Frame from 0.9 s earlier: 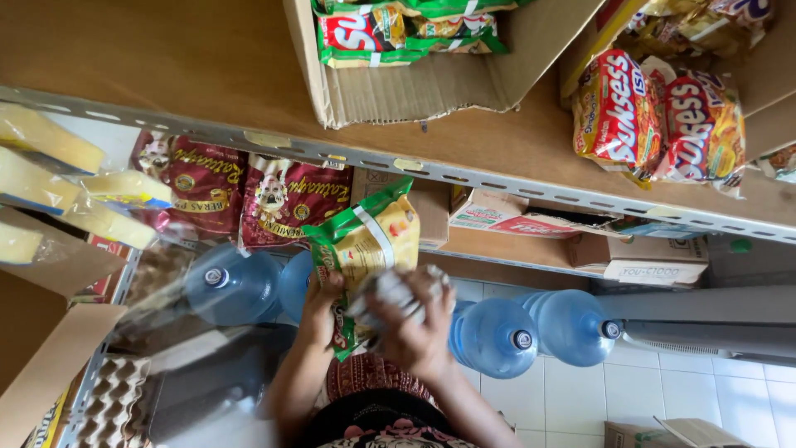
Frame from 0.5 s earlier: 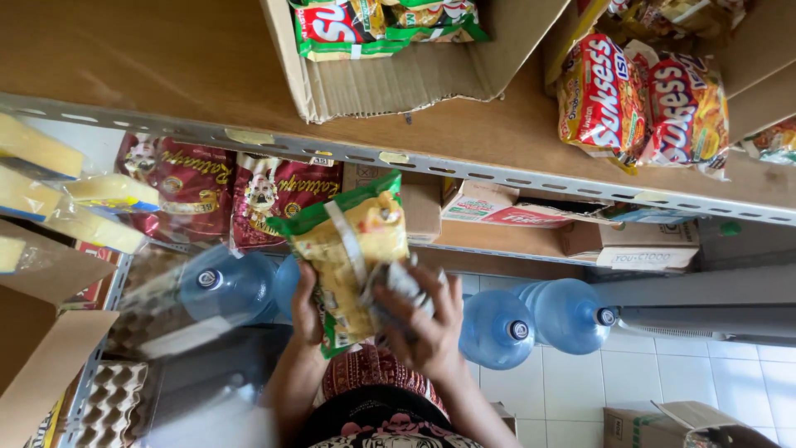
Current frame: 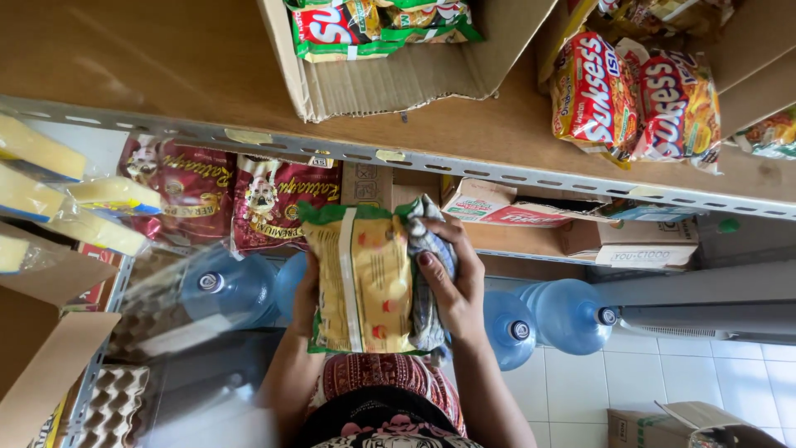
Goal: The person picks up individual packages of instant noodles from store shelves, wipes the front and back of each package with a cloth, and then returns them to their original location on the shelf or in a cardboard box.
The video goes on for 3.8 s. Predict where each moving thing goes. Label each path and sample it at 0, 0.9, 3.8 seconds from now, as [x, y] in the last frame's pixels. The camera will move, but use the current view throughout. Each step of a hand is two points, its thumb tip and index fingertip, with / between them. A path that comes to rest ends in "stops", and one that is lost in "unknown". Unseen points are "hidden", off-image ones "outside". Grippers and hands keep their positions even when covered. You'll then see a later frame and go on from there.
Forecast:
grey patterned cloth: [427, 274] [389, 317] [441, 61]
left hand: [306, 253]/[349, 238] [291, 234]/[327, 216] outside
right hand: [418, 264]/[420, 234] [387, 342]/[364, 321] [410, 111]/[415, 45]

